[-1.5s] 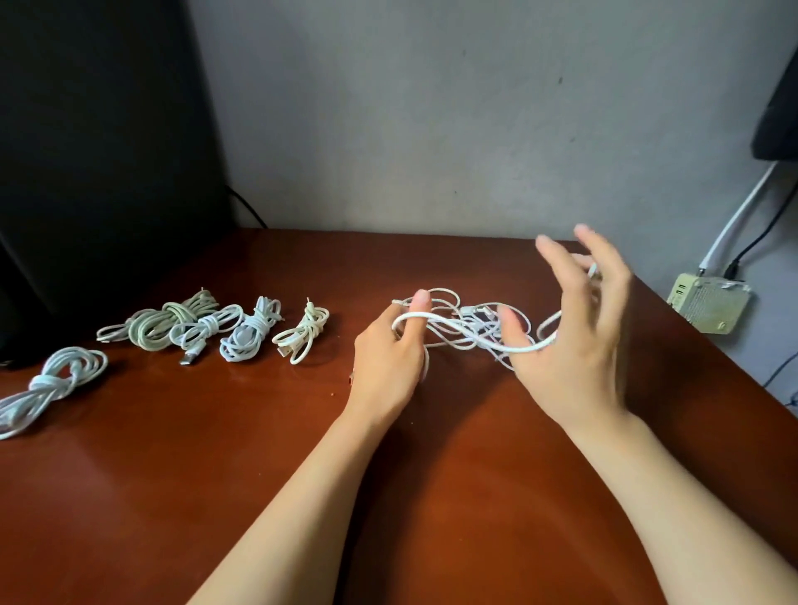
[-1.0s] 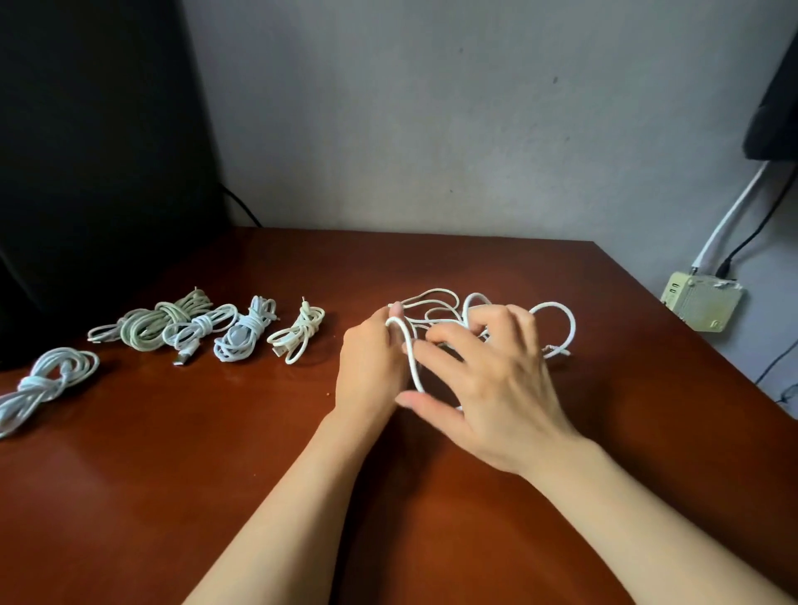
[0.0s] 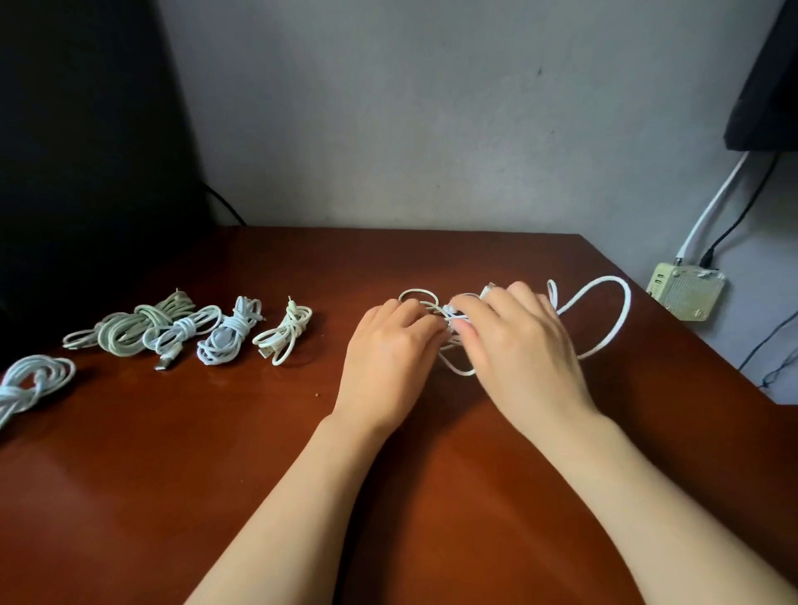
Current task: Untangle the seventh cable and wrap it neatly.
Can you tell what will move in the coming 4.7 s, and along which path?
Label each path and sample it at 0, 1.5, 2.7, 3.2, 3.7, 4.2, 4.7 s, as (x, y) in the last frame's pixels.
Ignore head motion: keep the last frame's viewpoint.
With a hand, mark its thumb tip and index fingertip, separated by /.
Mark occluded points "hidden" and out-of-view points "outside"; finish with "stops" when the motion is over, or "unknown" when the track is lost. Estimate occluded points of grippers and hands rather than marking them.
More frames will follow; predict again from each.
thick white USB cable: (499, 322) (494, 287) (452, 317) (419, 321) (417, 323) (448, 334) (430, 331)
thin tangled white cable: (434, 312) (423, 294) (413, 292) stops
left hand: (440, 327)/(435, 333) (446, 330)/(450, 291) (507, 367)/(521, 342) unknown
right hand: (460, 316)/(464, 305) (601, 245)/(578, 260) (480, 296)/(451, 284) (504, 341)/(522, 350) (503, 335)/(510, 301) (574, 296)/(578, 303) (414, 361)/(448, 358)

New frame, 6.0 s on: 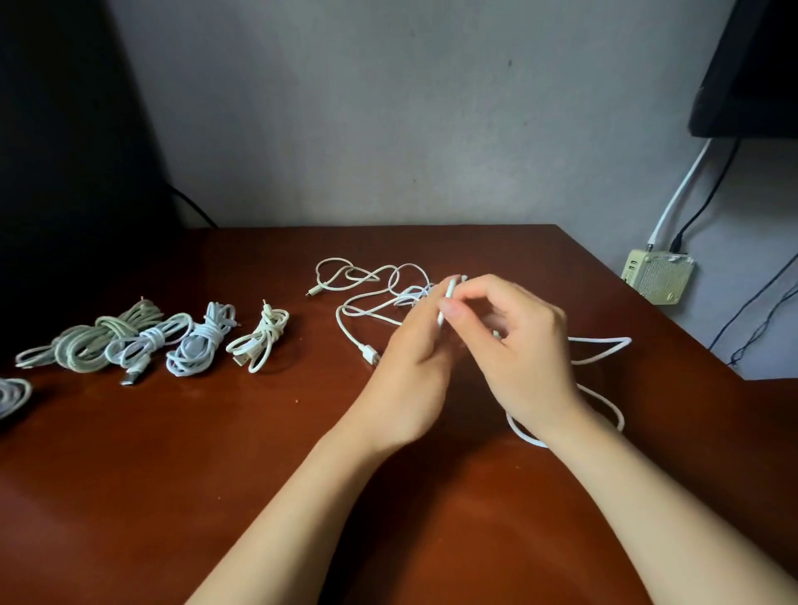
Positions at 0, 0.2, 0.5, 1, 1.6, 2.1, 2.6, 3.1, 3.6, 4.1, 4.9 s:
thick white USB cable: (499, 343) (463, 336) (432, 321) (453, 334) (449, 332) (419, 336) (398, 354) (379, 340) (436, 351) (443, 345) (378, 291)
left hand: (460, 327)/(477, 288) (394, 298)/(426, 271) (338, 283)/(357, 257) (419, 329)/(443, 311) (426, 307)/(447, 327) (392, 260)/(408, 308) (343, 252)/(381, 288) (302, 247)/(353, 281) (420, 295)/(448, 352) (461, 338)/(468, 342) (345, 270)/(349, 273)
right hand: (449, 294)/(446, 302) (471, 284)/(465, 282) (456, 304)/(458, 295) (465, 293)/(472, 332) (455, 291)/(455, 314) (431, 324)/(419, 316) (404, 357)/(419, 364) (445, 306)/(466, 334) (456, 306)/(468, 326) (452, 303)/(467, 317) (499, 264)/(504, 278)

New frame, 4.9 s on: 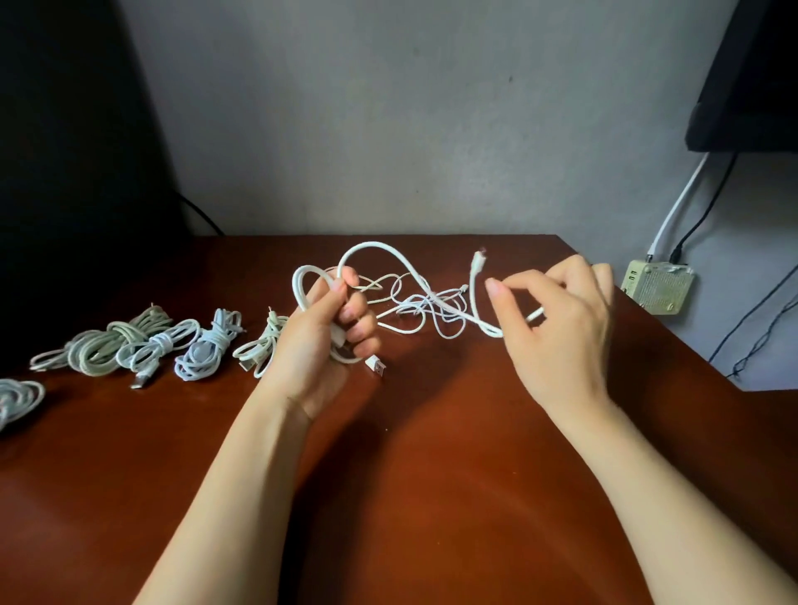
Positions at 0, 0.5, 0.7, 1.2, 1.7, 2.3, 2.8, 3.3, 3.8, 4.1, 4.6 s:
thick white USB cable: (380, 299) (375, 311) (381, 321) (364, 308) (413, 330) (417, 323) (393, 335) (355, 326) (359, 335) (399, 350) (416, 357)
left hand: (349, 279)/(353, 282) (333, 289)/(337, 291) (336, 293)/(338, 294) (325, 281)/(327, 281) (422, 313)/(426, 321) (433, 290)/(434, 325) (391, 288)/(408, 302) (299, 278)/(327, 277) (310, 275)/(341, 282) (395, 317)/(420, 317) (420, 372)/(452, 341)
right hand: (498, 274)/(503, 288) (530, 276)/(546, 324) (497, 278)/(548, 344) (480, 324)/(524, 373) (459, 330)/(429, 285) (441, 325)/(439, 346) (414, 348)/(407, 347) (479, 292)/(477, 269) (503, 280)/(487, 290) (499, 284)/(485, 292) (520, 268)/(502, 283)

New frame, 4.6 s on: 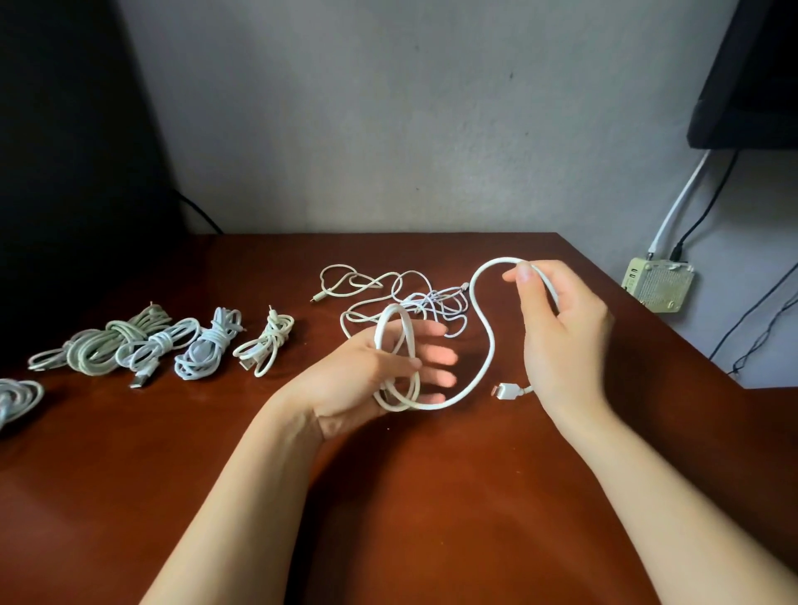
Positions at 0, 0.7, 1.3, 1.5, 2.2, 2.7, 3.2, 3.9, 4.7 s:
thick white USB cable: (418, 355) (417, 361) (389, 338) (387, 343) (385, 334) (379, 350) (404, 365) (455, 369) (460, 366)
left hand: (422, 371)/(454, 339) (449, 355)/(468, 340) (404, 292)/(420, 321) (384, 278)/(413, 315) (375, 268)/(421, 290) (398, 309)/(418, 301) (442, 376)/(490, 344) (510, 375)/(506, 388) (494, 346)/(512, 366)
right hand: (522, 266)/(505, 280) (468, 300)/(455, 338) (488, 282)/(469, 301) (452, 307)/(432, 330) (452, 305)/(465, 365) (381, 388)/(404, 441) (471, 277)/(461, 307) (461, 298)/(450, 312) (465, 298)/(469, 338)

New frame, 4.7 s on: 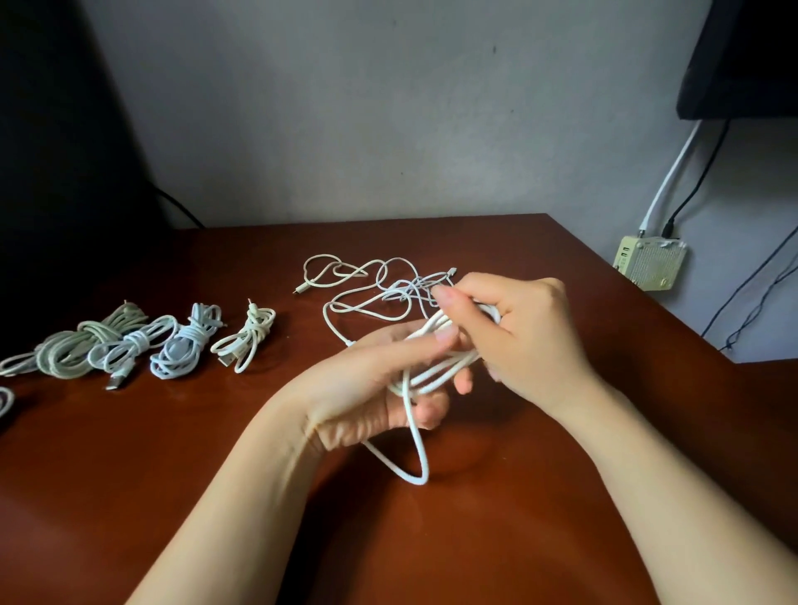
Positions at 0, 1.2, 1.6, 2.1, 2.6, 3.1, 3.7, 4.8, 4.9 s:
thick white USB cable: (439, 353) (508, 260) (436, 356) (459, 293) (470, 281) (521, 275) (408, 364) (495, 303) (478, 316)
left hand: (473, 331)/(493, 350) (454, 343)/(445, 380) (402, 315)/(398, 342) (389, 309)/(389, 339) (336, 273)/(341, 297) (512, 375)/(474, 401) (358, 258)/(349, 306) (467, 341)/(444, 362) (448, 313)/(431, 334)
right hand: (442, 282)/(448, 323) (537, 218)/(505, 240) (434, 292)/(450, 344) (491, 241)/(478, 290) (493, 238)/(478, 275) (563, 230)/(537, 284) (415, 313)/(453, 362) (514, 261)/(524, 308) (493, 274)/(508, 313)

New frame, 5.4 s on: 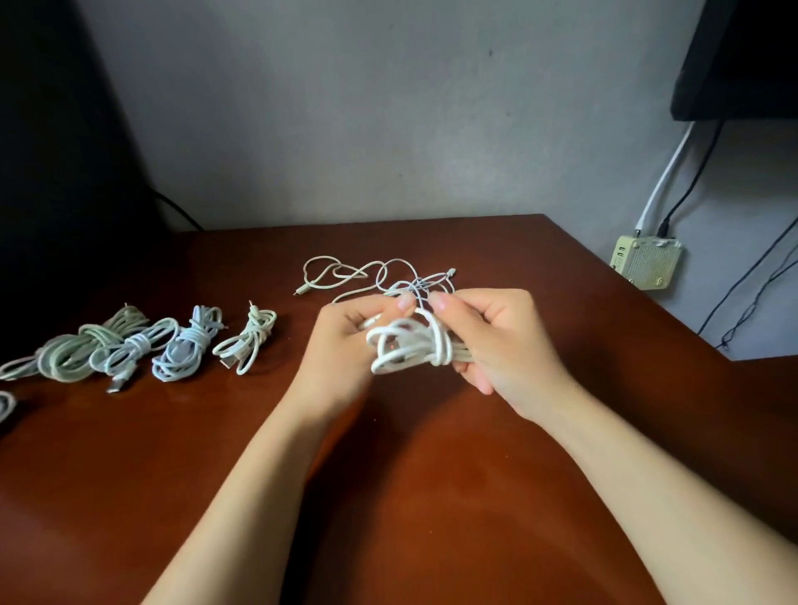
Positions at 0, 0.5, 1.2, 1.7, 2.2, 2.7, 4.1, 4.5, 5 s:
thick white USB cable: (424, 343) (462, 294) (449, 319) (463, 325) (456, 339) (441, 311) (406, 323) (375, 300) (402, 285)
left hand: (425, 302)/(419, 343) (465, 336)/(430, 371) (449, 339)/(429, 368) (470, 347)/(446, 368) (488, 345)/(456, 321) (455, 321)/(437, 349) (422, 306)/(441, 308) (391, 278)/(395, 295) (403, 283)/(409, 285)
right hand: (432, 291)/(443, 345) (487, 278)/(480, 308) (471, 274)/(489, 330) (478, 273)/(494, 323) (446, 295)/(465, 340) (462, 268)/(447, 277) (417, 300)/(411, 305) (447, 275)/(441, 295) (442, 284)/(432, 292)

